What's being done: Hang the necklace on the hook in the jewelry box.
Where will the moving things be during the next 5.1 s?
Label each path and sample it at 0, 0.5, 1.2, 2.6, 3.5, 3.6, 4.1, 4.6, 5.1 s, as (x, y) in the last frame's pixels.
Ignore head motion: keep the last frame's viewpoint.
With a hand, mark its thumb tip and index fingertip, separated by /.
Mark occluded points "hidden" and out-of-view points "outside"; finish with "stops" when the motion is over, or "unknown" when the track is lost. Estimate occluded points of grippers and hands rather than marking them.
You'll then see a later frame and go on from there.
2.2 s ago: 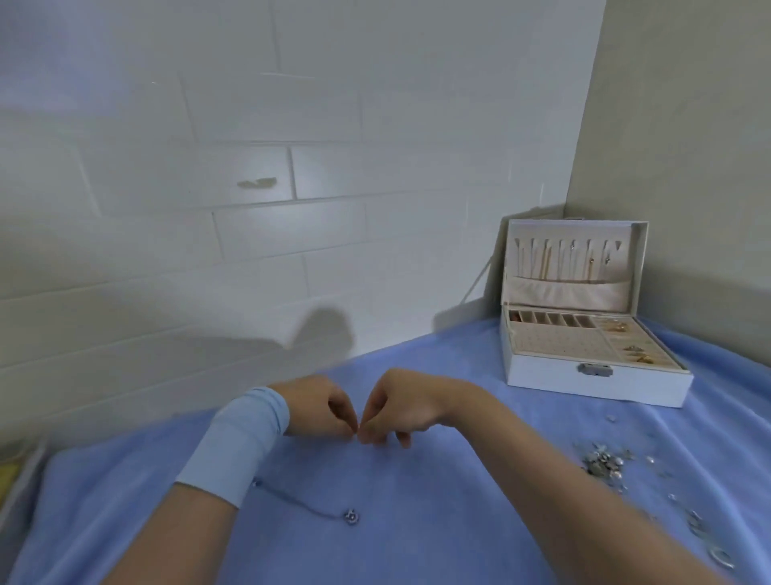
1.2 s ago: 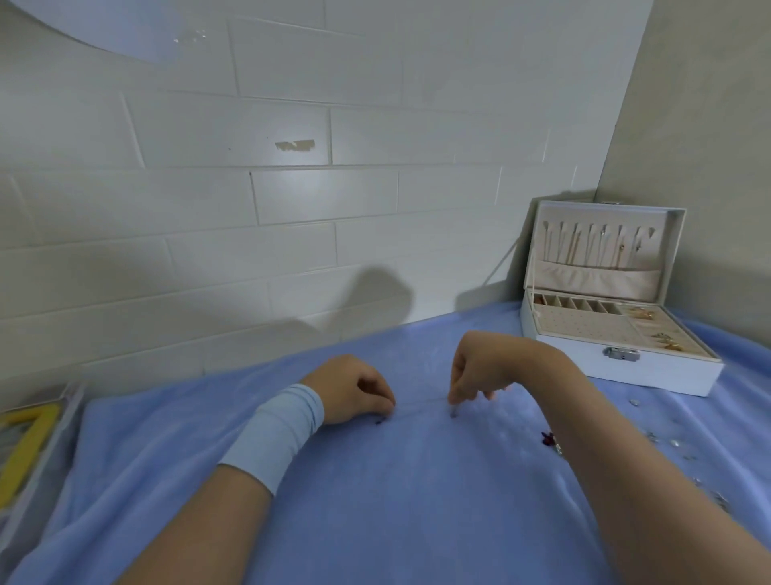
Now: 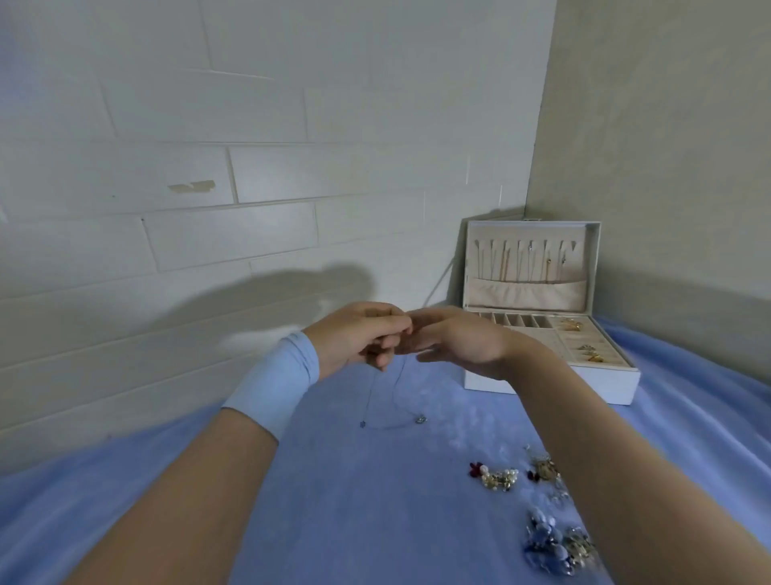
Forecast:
thin silver pendant necklace: (393, 384) (486, 275) (572, 255) (565, 269) (566, 270) (570, 268) stops
left hand: (405, 323)/(404, 335) (472, 234)/(465, 242) (555, 239)/(543, 241) (557, 264)/(559, 269) (559, 265)/(560, 268) (559, 274)/(558, 276) (564, 286)/(562, 280) (557, 286)/(553, 278) (557, 285)/(556, 276)
right hand: (408, 349)/(386, 343) (506, 233)/(508, 249) (591, 238)/(591, 249) (560, 256)/(557, 264) (571, 270)/(572, 280) (576, 258)/(577, 270) (575, 256)/(572, 263) (578, 274)/(563, 277) (576, 283)/(561, 283)

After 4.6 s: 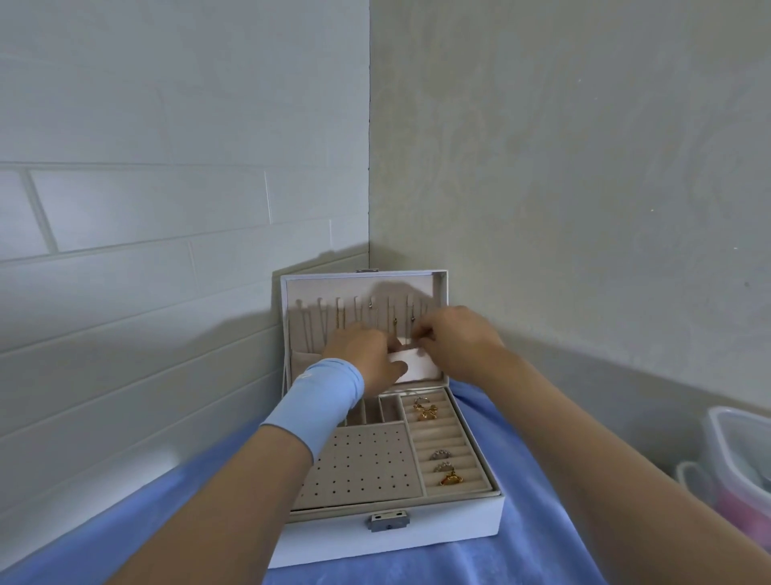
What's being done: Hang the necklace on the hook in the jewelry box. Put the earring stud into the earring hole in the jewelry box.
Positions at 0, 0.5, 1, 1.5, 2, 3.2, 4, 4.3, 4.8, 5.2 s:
small metal stud earring: hidden hidden hidden hidden (350, 581) outside (294, 484) (290, 487) (280, 497) (283, 503)
small metal stud earring: hidden hidden hidden hidden outside (262, 516) (259, 486) (247, 483) (249, 470) (267, 459)
left hand: (403, 359)/(401, 342) (403, 357)/(405, 340) (382, 405)/(380, 400) outside outside (257, 525)/(263, 512) (263, 484)/(263, 490) (249, 478)/(254, 482) (249, 470)/(256, 470) (266, 468)/(266, 470)
right hand: (428, 338)/(413, 341) (427, 348)/(412, 348) (389, 413)/(385, 425) outside outside/(357, 554) outside (307, 480)/(294, 486) (297, 481)/(286, 490) (284, 487)/(273, 491) (277, 462)/(271, 451)

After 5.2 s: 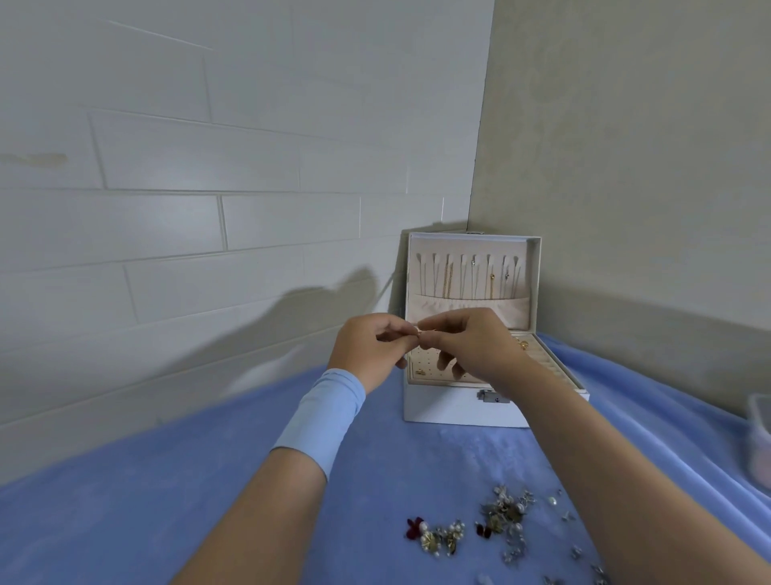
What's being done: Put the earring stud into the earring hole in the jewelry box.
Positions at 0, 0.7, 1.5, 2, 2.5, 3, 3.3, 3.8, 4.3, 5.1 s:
small metal stud earring: (418, 332) (427, 368) (429, 372) stops
red flower pearl earring: (424, 528) (424, 528) (424, 528) (435, 510) (445, 493) (438, 431) (425, 382) (429, 321) (416, 339) (419, 346)
red flower pearl earring: (414, 527) (414, 527) (414, 527) (410, 496) (406, 468) (426, 431) (417, 394) (409, 326) (397, 330) (414, 321)
left hand: (418, 337)/(418, 337) (416, 362)/(423, 367) (403, 413)/(409, 412) (419, 533)/(425, 523) (399, 462)/(411, 473) (423, 431)/(438, 444) (417, 390)/(430, 408) (406, 322)/(413, 333) (392, 330)/(399, 343) (408, 313)/(412, 318)
right hand: (423, 336)/(417, 332) (433, 366)/(430, 367) (424, 422)/(426, 432) (455, 538)/(450, 525) (453, 498)/(443, 495) (441, 420)/(448, 448) (429, 381)/(420, 393) (432, 321)/(431, 319) (421, 334)/(419, 338) (416, 333)/(414, 316)

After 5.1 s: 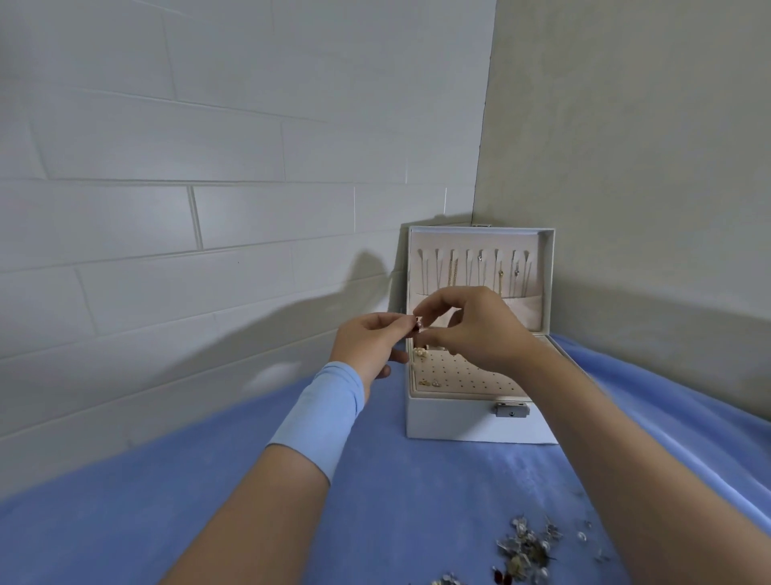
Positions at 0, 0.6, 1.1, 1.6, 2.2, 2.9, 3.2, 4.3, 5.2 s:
red flower pearl earring: (417, 326) (436, 342) (433, 349) stops
small silver stud earring: hidden hidden hidden hidden (523, 530) (515, 523) (518, 515) (433, 355) (424, 370)
small silver stud earring: hidden hidden hidden hidden hidden (502, 521) (482, 489) (415, 330) (412, 338)
left hand: (409, 316)/(414, 321) (420, 336)/(427, 339) (421, 344)/(429, 345) (419, 345)/(428, 344) (460, 402)/(460, 405) (499, 523)/(503, 516) (478, 489)/(484, 489) (405, 336)/(416, 330) (413, 340)/(422, 340)
right hand: (418, 339)/(416, 319) (439, 339)/(434, 341) (437, 346)/(433, 344) (440, 347)/(428, 349) (477, 444)/(464, 440) (522, 517)/(510, 514) (523, 519)/(512, 508) (440, 355)/(436, 348) (436, 341)/(427, 339)

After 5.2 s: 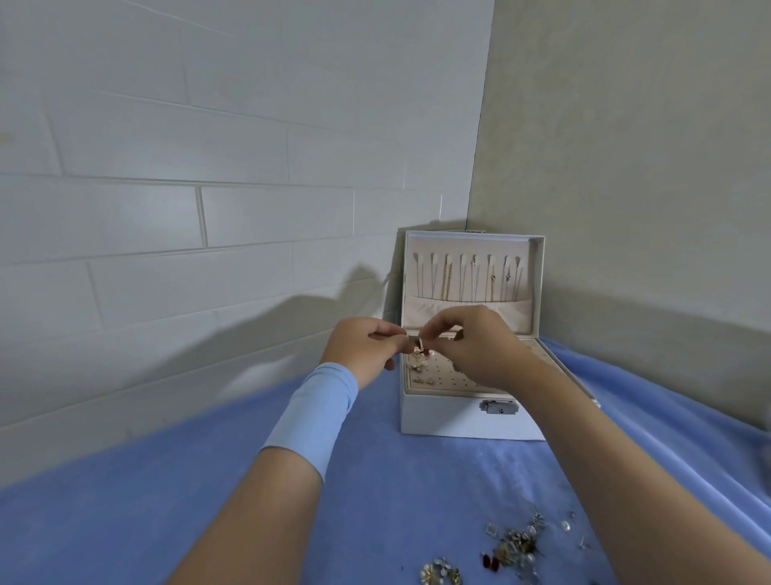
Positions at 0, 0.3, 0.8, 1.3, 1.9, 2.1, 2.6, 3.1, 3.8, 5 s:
small silver stud earring: (407, 337) (419, 327) (429, 322) (423, 326) (424, 362) (423, 361) (428, 368) (433, 376) stops
tiny stud earring: hidden hidden hidden hidden hidden hidden hidden hidden (515, 511) (444, 368)
tiny stud earring: hidden hidden hidden hidden hidden hidden hidden hidden (505, 525) (427, 339)
left hand: (408, 339)/(416, 339) (419, 326)/(426, 331) (418, 319)/(434, 316) (419, 326)/(426, 331) (416, 362)/(417, 365) (415, 361)/(415, 363) (414, 361)/(417, 360) (464, 469)/(469, 474) (512, 528)/(497, 513) (422, 340)/(428, 345)
right hand: (430, 340)/(421, 338) (421, 340)/(418, 330) (434, 321)/(428, 335) (426, 333)/(428, 324) (429, 356)/(428, 357) (430, 358)/(429, 359) (442, 355)/(429, 360) (509, 478)/(487, 482) (500, 486)/(501, 505) (446, 369)/(441, 362)

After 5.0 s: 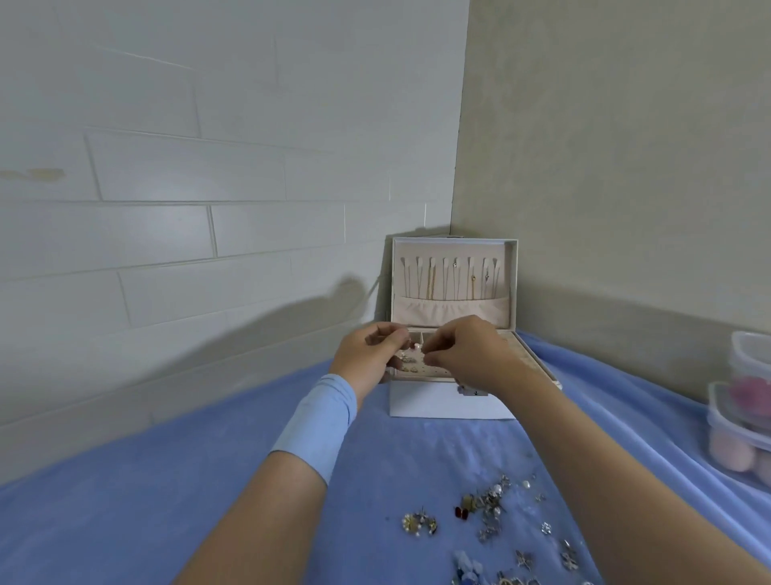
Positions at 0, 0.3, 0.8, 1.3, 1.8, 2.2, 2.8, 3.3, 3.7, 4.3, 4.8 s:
tiny stud earring: (424, 356) (419, 359) (421, 364) (424, 372) stops
tiny stud earring: (407, 330) (404, 336) (410, 337) (414, 338) (425, 341) (435, 364) (439, 373) stops
gold and pearl stud earring: (411, 522) (411, 522) (411, 522) (411, 522) (411, 522) (411, 522) (411, 522) (411, 522) (415, 522) (402, 443) (412, 438)
small gold stud earring: hidden hidden hidden hidden hidden hidden (421, 517) (421, 517) (417, 493) (414, 440) (407, 453)
left hand: (404, 332)/(409, 337) (399, 337)/(406, 337) (404, 338)/(413, 336) (407, 337)/(414, 337) (418, 342)/(426, 344) (423, 362)/(431, 361) (426, 366)/(429, 357) (424, 481)/(419, 483) (422, 522)/(416, 514) (406, 455)/(409, 441) (410, 432)/(421, 441)
right hand: (427, 358)/(422, 352) (426, 359)/(418, 359) (427, 363)/(424, 364) (427, 348)/(420, 342) (432, 345)/(433, 344) (442, 366)/(437, 368) (444, 355)/(437, 363) (433, 489)/(422, 486) (418, 489)/(420, 492) (422, 441)/(417, 447) (405, 463)/(412, 423)

